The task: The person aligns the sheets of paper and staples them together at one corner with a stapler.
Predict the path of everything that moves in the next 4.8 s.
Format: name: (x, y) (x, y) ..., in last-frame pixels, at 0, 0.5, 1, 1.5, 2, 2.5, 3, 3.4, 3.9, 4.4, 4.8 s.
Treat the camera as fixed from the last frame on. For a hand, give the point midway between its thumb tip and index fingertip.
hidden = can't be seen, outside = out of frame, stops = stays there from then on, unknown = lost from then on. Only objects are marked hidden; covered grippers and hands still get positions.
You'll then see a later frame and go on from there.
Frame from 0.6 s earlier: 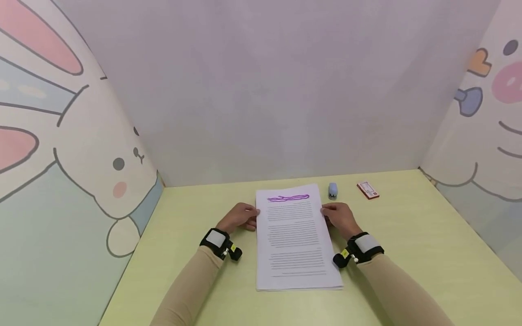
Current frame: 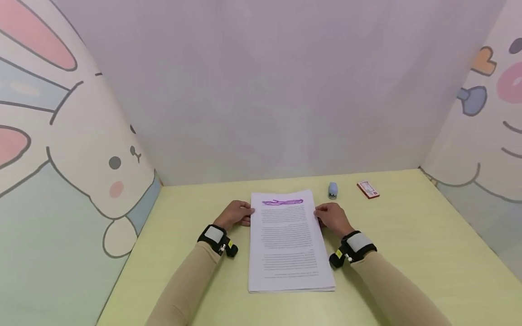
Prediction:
stack of printed paper sheets: (287, 236) (286, 238) (286, 238) (286, 238) (285, 232) (288, 232) (287, 237) (287, 240) (288, 231) (283, 224) (284, 222)
left hand: (257, 210) (257, 211) (257, 209) (258, 208) (256, 201) (256, 194) (260, 194) (259, 198) (255, 191) (266, 195) (265, 194)
right hand: (317, 212) (338, 185) (328, 192) (317, 204) (312, 194) (314, 194) (308, 185) (306, 191) (302, 201) (301, 195) (302, 201)

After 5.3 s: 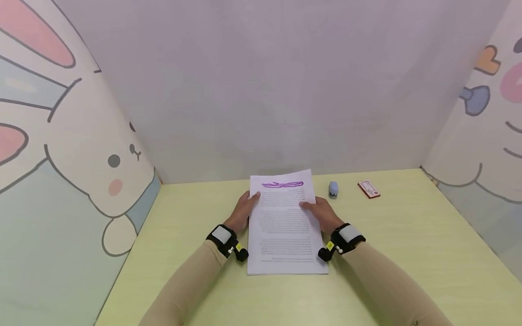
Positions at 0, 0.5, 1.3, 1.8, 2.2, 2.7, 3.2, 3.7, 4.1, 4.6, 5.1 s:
stack of printed paper sheets: (285, 223) (285, 230) (286, 231) (287, 243) (287, 245) (281, 250) (280, 255) (280, 257) (281, 256) (281, 255) (287, 254)
small light blue stapler: (333, 189) (333, 189) (333, 189) (333, 189) (333, 189) (333, 189) (333, 190) (333, 191) (333, 193) (334, 198) (325, 208)
left hand: (264, 191) (263, 183) (263, 189) (268, 197) (281, 196) (285, 197) (287, 204) (288, 206) (288, 206) (290, 205) (295, 204)
right hand: (302, 202) (302, 207) (303, 205) (307, 206) (305, 208) (301, 210) (328, 184) (338, 188) (337, 193) (337, 198) (328, 208)

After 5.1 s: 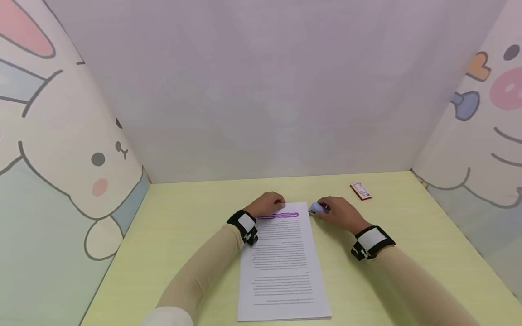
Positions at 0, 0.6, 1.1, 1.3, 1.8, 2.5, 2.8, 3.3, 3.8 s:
small light blue stapler: (318, 209) (315, 209) (314, 210) (309, 211) (307, 208) stops
left hand: (288, 205) (289, 205) (289, 205) (289, 205) (289, 205) (289, 205) (290, 205) (277, 206) (276, 206)
right hand: (321, 209) (316, 210) (316, 211) (311, 210) (308, 207) stops

